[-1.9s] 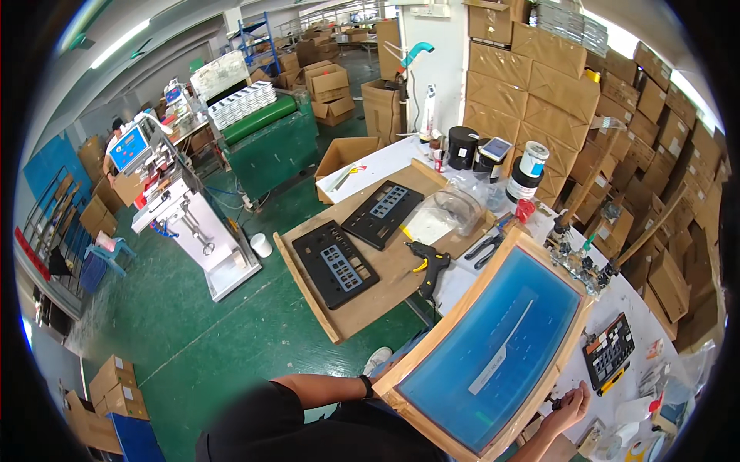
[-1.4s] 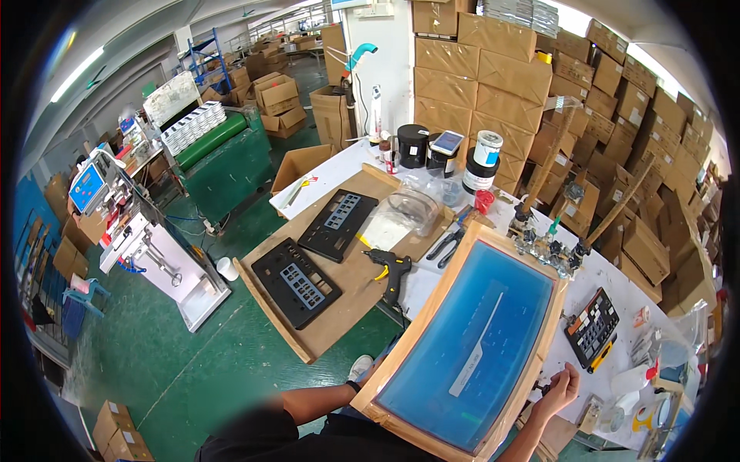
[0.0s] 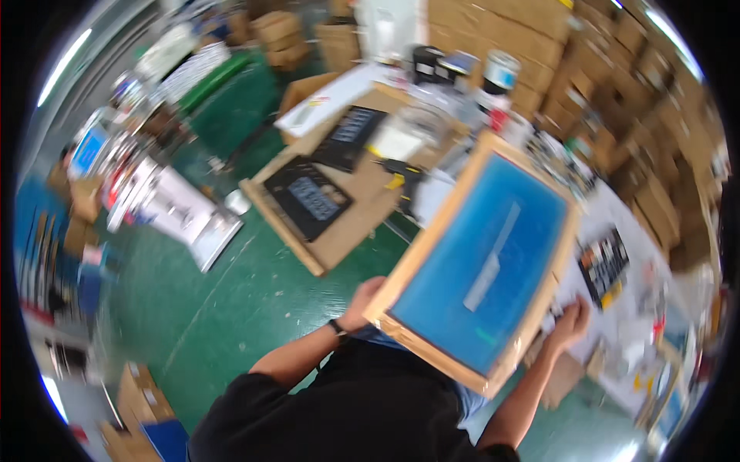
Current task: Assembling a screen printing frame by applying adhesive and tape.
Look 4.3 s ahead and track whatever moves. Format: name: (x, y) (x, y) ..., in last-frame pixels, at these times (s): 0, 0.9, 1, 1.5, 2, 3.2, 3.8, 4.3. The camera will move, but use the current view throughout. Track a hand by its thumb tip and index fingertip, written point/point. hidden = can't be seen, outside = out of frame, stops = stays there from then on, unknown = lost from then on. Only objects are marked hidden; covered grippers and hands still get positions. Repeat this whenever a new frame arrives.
wooden screen printing frame with blue mesh: (483, 263) (596, 190) (601, 191) (498, 275) (482, 263) (470, 260) (450, 244) (456, 245)
left hand: (394, 300)/(394, 290) (320, 112)/(425, 74) (329, 97)/(433, 62) (364, 204)/(414, 195) (393, 278)/(406, 259) (377, 241)/(390, 242) (379, 223)/(387, 229) (382, 231)/(390, 233)
right hand: (576, 305)/(576, 296) (569, 298)/(569, 290) (568, 299)/(569, 290) (567, 313)/(570, 300) (577, 307)/(578, 299) (548, 324)/(551, 317) (520, 332)/(525, 327) (520, 332)/(522, 330)

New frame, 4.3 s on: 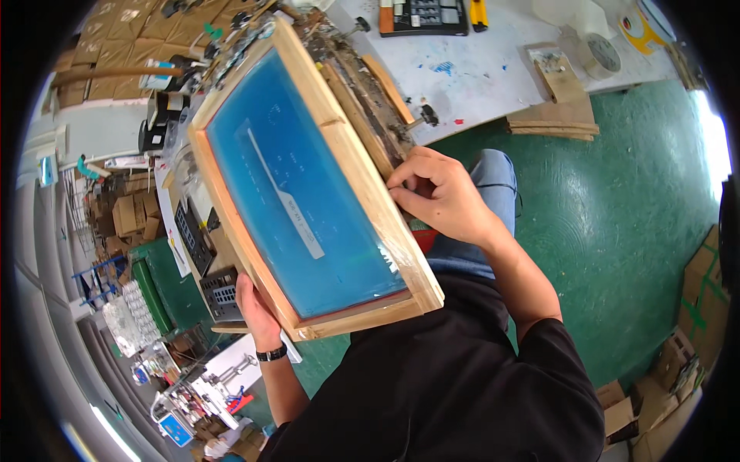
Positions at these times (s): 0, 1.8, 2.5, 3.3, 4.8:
wooden screen printing frame with blue mesh: (298, 191) (319, 178) (305, 184) (294, 193) (312, 188)
thin wooden strip: (388, 89) (439, 52) (450, 182) (420, 177) (430, 171)
left hand: (244, 278)/(254, 264) (263, 288)/(273, 271) (249, 289)/(263, 275) (243, 290)/(257, 277) (259, 290)/(265, 276)
right hand: (401, 195)/(398, 193) (453, 59)/(452, 47) (484, 186)/(469, 180) (466, 169)/(449, 164) (465, 166)/(439, 156)

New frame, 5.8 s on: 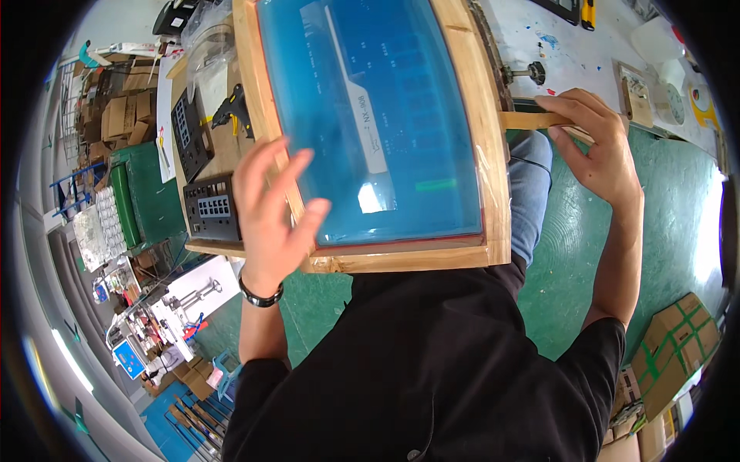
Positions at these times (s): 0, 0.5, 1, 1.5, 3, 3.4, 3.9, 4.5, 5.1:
wooden screen printing frame with blue mesh: (372, 113) (372, 113) (372, 113) (372, 113) (383, 97) (379, 96) (386, 88) (390, 96) (382, 104)
thin wooden strip: (541, 120) (551, 123) (551, 123) (551, 123) (584, 75) (570, 59) stops
left hand: (329, 198)/(313, 154) (401, 203)/(384, 147) (401, 76)/(369, 26) (422, 63)/(379, 8) (283, 200)/(276, 174) (266, 202)/(255, 175) (298, 201)/(286, 173) (304, 207)/(289, 177) (291, 212)/(285, 188)
right hand: (563, 134)/(543, 106) (586, 151)/(583, 107) (598, 166)/(603, 127) (600, 171)/(606, 137) (587, 114)/(588, 91) (581, 86)/(583, 63) outside outside unknown

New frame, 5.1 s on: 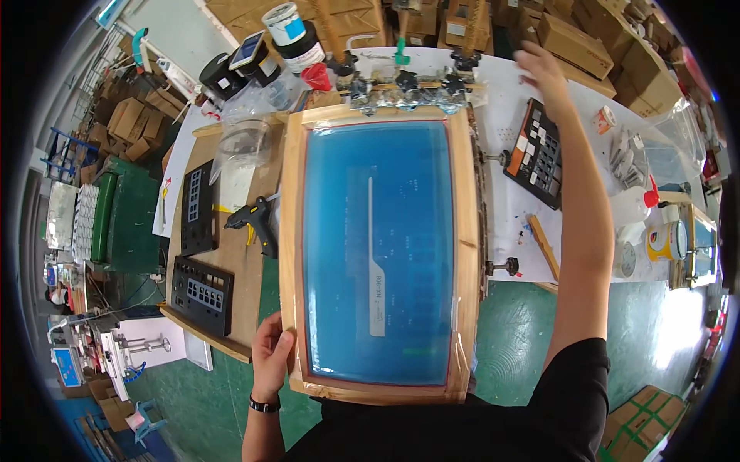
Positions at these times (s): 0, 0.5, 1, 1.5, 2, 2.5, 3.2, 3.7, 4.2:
wooden screen printing frame with blue mesh: (378, 254) (373, 252) (371, 254) (358, 244) (363, 245) (388, 252) (394, 252) (396, 249) (392, 254)
left hand: (288, 335)/(285, 312) (287, 374)/(314, 361) (273, 379)/(313, 360) (275, 368)/(301, 350) (269, 372)/(301, 355) (286, 368)/(321, 353) (330, 386)/(334, 359) (336, 395)/(332, 362) (336, 394)/(334, 362)
right hand: (513, 55)/(514, 44) (475, 89)/(479, 65) (454, 90)/(460, 62) (460, 90)/(466, 55) (462, 56)/(466, 36) (457, 56)/(481, 51) (485, 116)/(491, 104) (445, 203)/(429, 183) (416, 253)/(398, 221)

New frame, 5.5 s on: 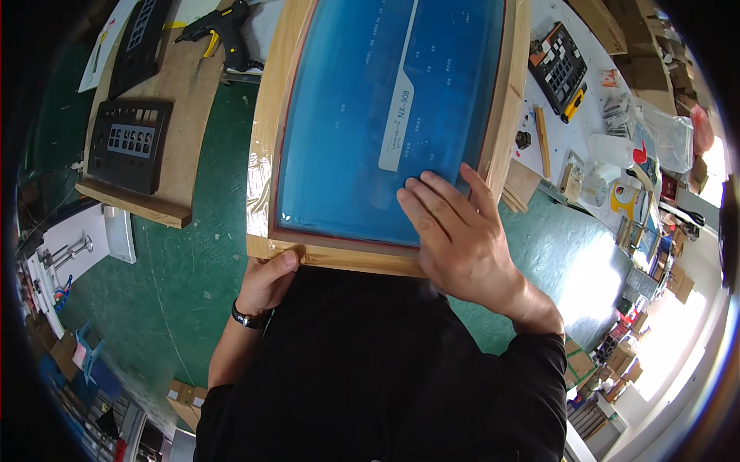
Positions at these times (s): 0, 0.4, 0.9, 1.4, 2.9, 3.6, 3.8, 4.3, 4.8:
wooden screen printing frame with blue mesh: (390, 106) (390, 104) (394, 103) (390, 102) (411, 68) stops
black and yellow corded glue gun: (222, 30) (222, 30) (222, 30) (222, 30) (229, 27) (110, 165) (63, 382) hidden hidden
left hand: (288, 262)/(287, 220) (283, 259)/(281, 216) (279, 258)/(278, 212) (233, 229)/(262, 207) (246, 394)/(249, 391) (188, 372)/(200, 373) (120, 365)/(136, 380) (67, 251)/(68, 254) (45, 161)/(47, 160)
right hand: (431, 227)/(410, 193) (424, 225)/(402, 194) (414, 226)/(398, 190) (505, 205)/(505, 178) (238, 62)/(243, 53) (124, 213)/(127, 226) (76, 397)/(79, 396) unknown

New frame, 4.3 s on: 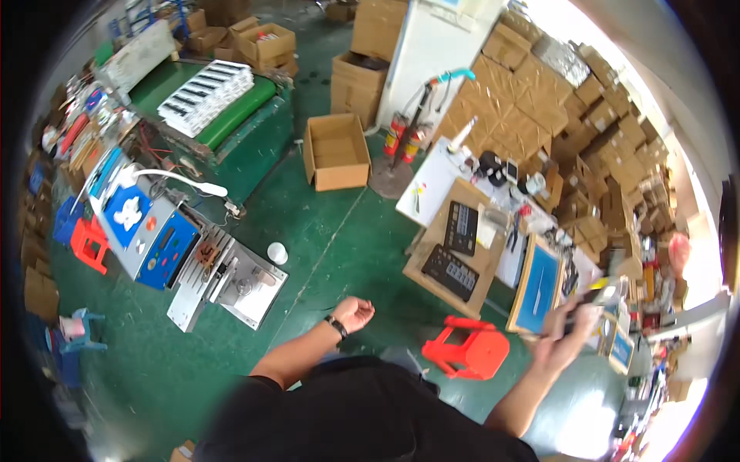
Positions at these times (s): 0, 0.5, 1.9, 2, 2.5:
black and yellow corded glue gun: (595, 300) (661, 363) (438, 198) stops
left hand: (363, 294)/(369, 297) (315, 204)/(320, 207) (445, 26)/(448, 29) (452, 28)/(454, 31) (454, 29)/(455, 33)
right hand: (582, 310)/(585, 291) (662, 336)/(659, 330) (399, 208)/(398, 216) (394, 208)/(392, 216) (400, 208)/(398, 215)

